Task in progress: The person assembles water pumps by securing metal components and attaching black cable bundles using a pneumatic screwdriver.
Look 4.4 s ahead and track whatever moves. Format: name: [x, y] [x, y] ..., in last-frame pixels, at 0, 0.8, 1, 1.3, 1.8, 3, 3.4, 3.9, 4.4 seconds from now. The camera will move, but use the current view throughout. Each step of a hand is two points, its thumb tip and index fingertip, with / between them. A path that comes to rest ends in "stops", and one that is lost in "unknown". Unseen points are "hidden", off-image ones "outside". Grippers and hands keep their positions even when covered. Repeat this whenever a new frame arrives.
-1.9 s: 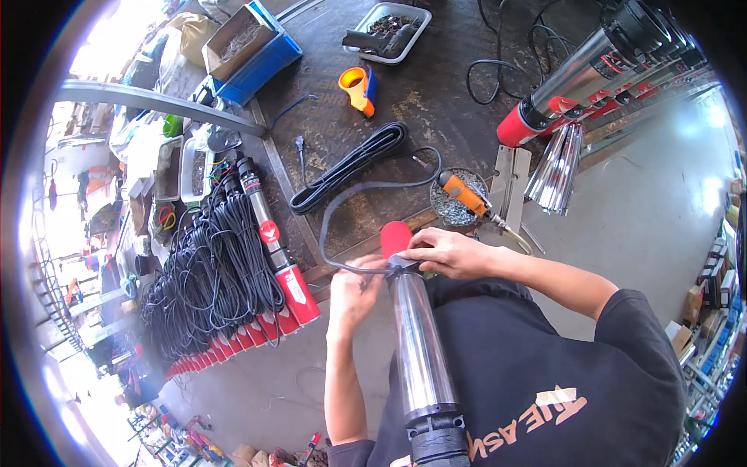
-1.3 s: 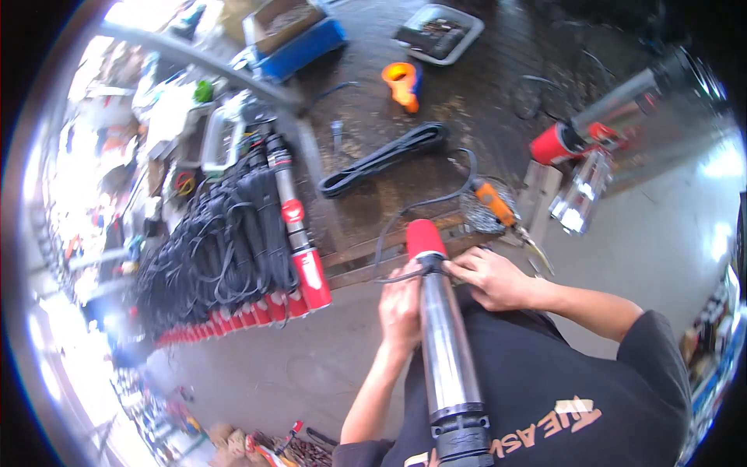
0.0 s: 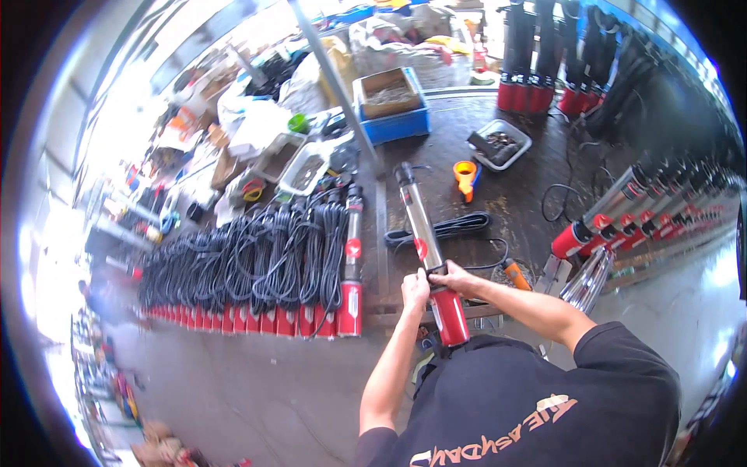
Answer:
steel water pump with red base: [432, 257] [440, 268] [440, 267] [440, 266] [444, 265] stops
orange pneumatic screwdriver: [516, 276] [516, 276] [516, 276] [516, 276] [516, 276] [516, 276] [516, 276] [535, 277] [532, 252]
left hand: [421, 268]/[423, 278] [443, 283]/[438, 282] [460, 294]/[438, 282] [453, 300]/[436, 285] [452, 288]/[439, 284] stops
right hand: [428, 277]/[432, 270] [443, 283]/[447, 278] [445, 283]/[449, 277] [444, 284]/[445, 284] [455, 282]/[457, 279] [460, 280]/[460, 279] [480, 271]/[478, 274] [534, 268]/[527, 270] [516, 254]/[544, 221]

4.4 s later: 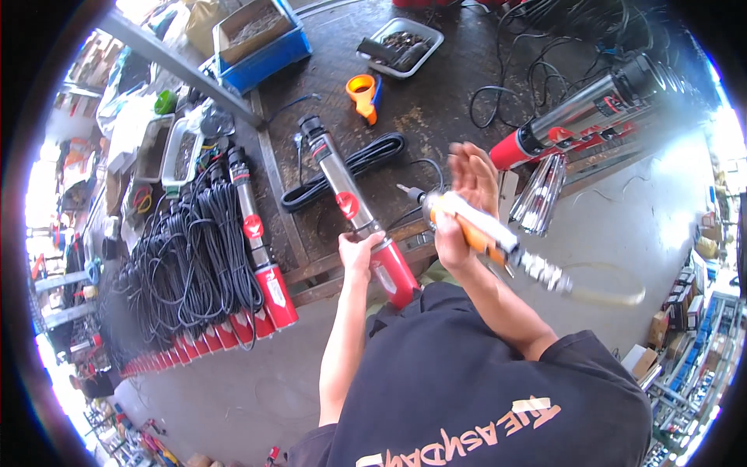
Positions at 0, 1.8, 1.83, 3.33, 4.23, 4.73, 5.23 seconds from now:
orange pneumatic screwdriver: [469, 229] [415, 208] [415, 209] [541, 235] [450, 243] [423, 218] [416, 220]
left hand: [380, 233]/[357, 231] [380, 233]/[360, 232] [380, 233]/[359, 232] [448, 204]/[448, 212] [387, 233]/[392, 245] [368, 241]/[377, 240] [352, 237]/[358, 238]
right hand: [443, 209]/[477, 153] [393, 206]/[397, 196] [393, 207]/[397, 197] [516, 214]/[529, 202] [424, 238]/[431, 223] [403, 215]/[406, 207] [395, 219]/[399, 212]

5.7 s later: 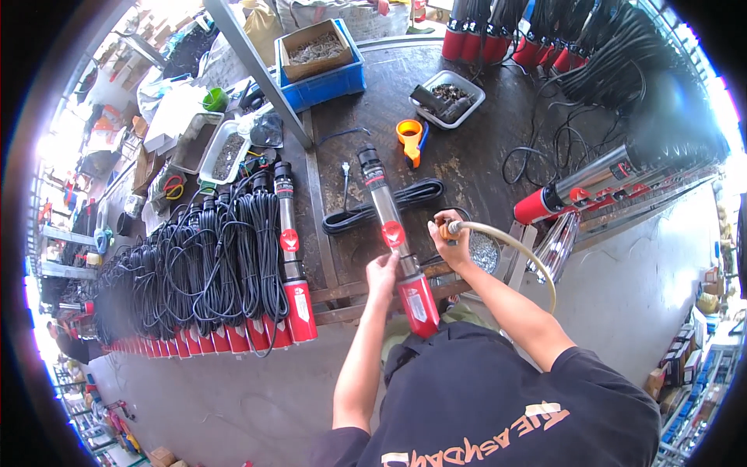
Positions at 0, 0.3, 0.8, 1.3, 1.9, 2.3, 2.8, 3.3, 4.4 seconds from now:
orange pneumatic screwdriver: [448, 230] [446, 220] [476, 204] [474, 185] [463, 170] [458, 163] [445, 156] [437, 143] [466, 150]
left hand: [395, 252]/[399, 258] [372, 252]/[376, 246] [385, 207]/[395, 213] [389, 187]/[394, 191] [387, 174]/[394, 175] [388, 167]/[392, 172] [383, 174]/[387, 170] [361, 199]/[362, 193] [387, 175]/[392, 172]
right hand: [433, 223]/[438, 221] [428, 221]/[431, 214] [419, 188]/[419, 173] [417, 168]/[415, 153] [407, 156]/[407, 142] [403, 153]/[402, 140] [393, 148]/[394, 139] [385, 143]/[386, 134] [416, 143]/[413, 132]

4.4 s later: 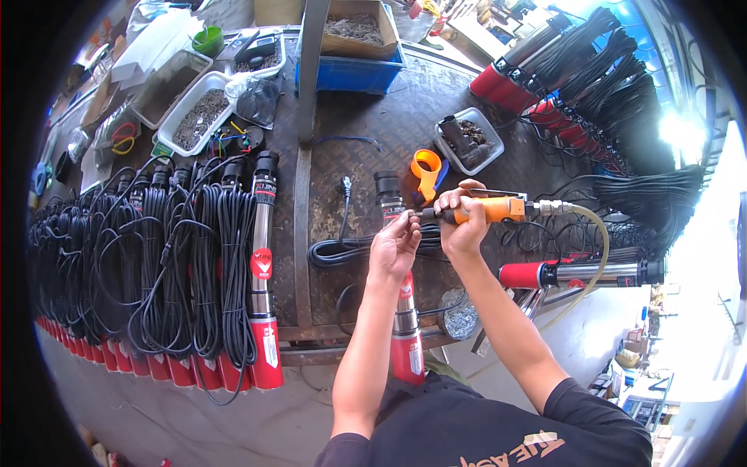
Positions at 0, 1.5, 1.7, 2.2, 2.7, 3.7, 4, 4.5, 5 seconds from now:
steel water pump with red base: [403, 280] [403, 280] [389, 288] [340, 294] [275, 296] hidden hidden hidden hidden
orange pneumatic screwdriver: [490, 210] [497, 223] [529, 318] [504, 324] [513, 333] stops
left hand: [401, 213]/[408, 212] [456, 319]/[461, 314] [416, 313]/[391, 283] [362, 317]/[324, 295] [303, 309]/[276, 294] [421, 338]/[407, 332] [421, 326]/[411, 319] [407, 322]/[398, 316] [406, 318]/[399, 313]
right hand: [465, 199]/[463, 183] [442, 181]/[447, 168] [514, 287]/[496, 272] [467, 283]/[453, 276] [339, 284]/[309, 272] [408, 380]/[406, 384] [408, 340]/[410, 337] [402, 361]/[405, 363] [424, 379]/[420, 386]

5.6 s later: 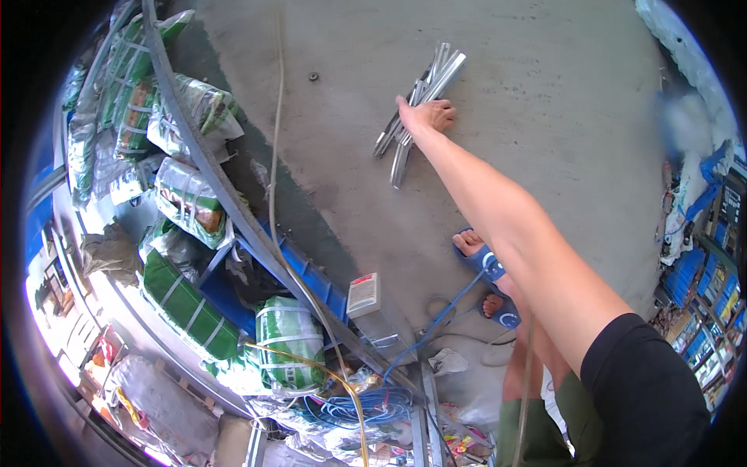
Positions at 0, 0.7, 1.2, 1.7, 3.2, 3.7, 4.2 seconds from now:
bunch of shiny metal strips: [420, 107] [575, 281] hidden hidden hidden hidden hidden
left hand: [366, 457]/[366, 453] outside outside outside outside outside unknown
right hand: [411, 102]/[443, 106] [561, 241]/[530, 210] unknown

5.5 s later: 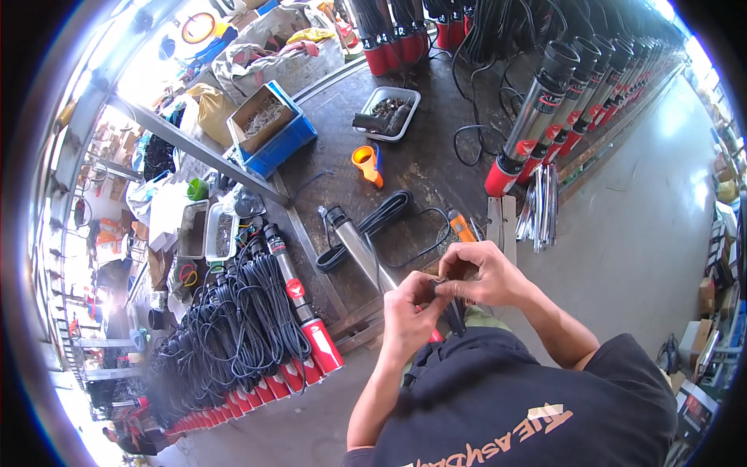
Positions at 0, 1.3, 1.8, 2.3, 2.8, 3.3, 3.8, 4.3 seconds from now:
steel water pump with red base: [378, 274] [380, 277] [371, 272] [367, 260] [373, 264] [374, 264] [385, 271] [382, 271]
steel cable guard strip: [449, 301] [413, 184] [389, 183] [337, 200] [374, 222] [370, 251] [381, 260] [378, 261]
black bundled power cable: [366, 228] [376, 212] [361, 228] [359, 224] [368, 223] [367, 222] [363, 228] [363, 228]
left hand: [447, 294]/[438, 284] [355, 228]/[350, 234] [340, 208]/[340, 204] [340, 195]/[346, 193] [338, 191]/[344, 195] [337, 190]/[343, 194] [365, 236]/[355, 244] [364, 233]/[340, 230]
right hand: [441, 283]/[446, 274] [392, 184]/[391, 192] [372, 185]/[372, 193] [348, 220]/[357, 211] [376, 232]/[382, 219] [368, 257]/[371, 239] [397, 258]/[396, 244] [460, 247]/[463, 249]

